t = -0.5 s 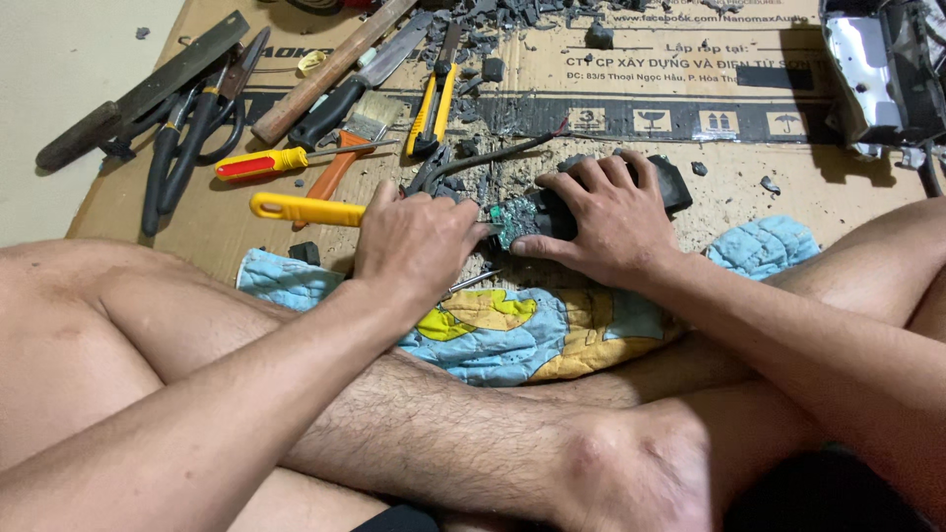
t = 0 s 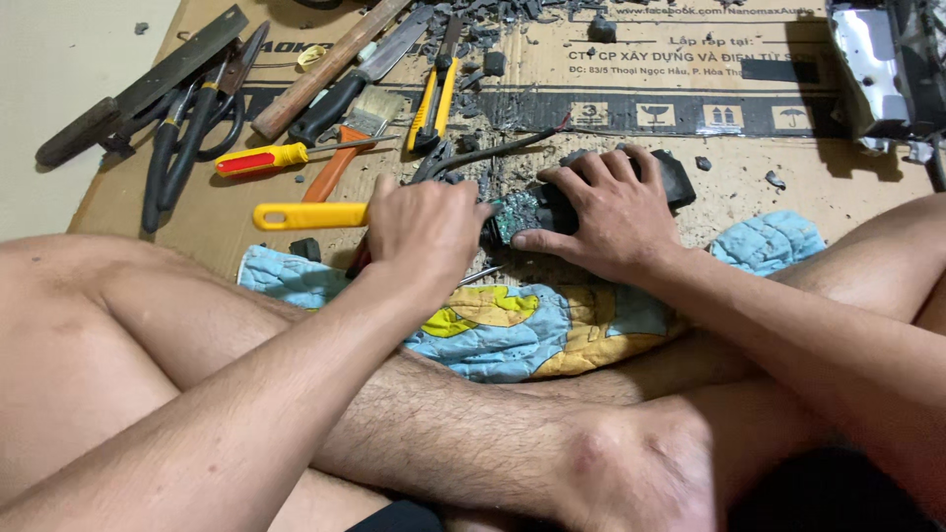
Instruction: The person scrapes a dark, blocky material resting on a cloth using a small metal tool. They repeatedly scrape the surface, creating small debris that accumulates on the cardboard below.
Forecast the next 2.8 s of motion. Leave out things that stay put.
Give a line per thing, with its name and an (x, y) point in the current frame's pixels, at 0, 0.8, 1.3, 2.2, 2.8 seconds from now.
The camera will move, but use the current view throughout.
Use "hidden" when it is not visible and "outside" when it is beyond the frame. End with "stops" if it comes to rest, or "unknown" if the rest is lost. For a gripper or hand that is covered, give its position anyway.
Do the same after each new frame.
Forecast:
yellow-handled scraper: (359, 214) (365, 227) (359, 203) (368, 185) (361, 207)

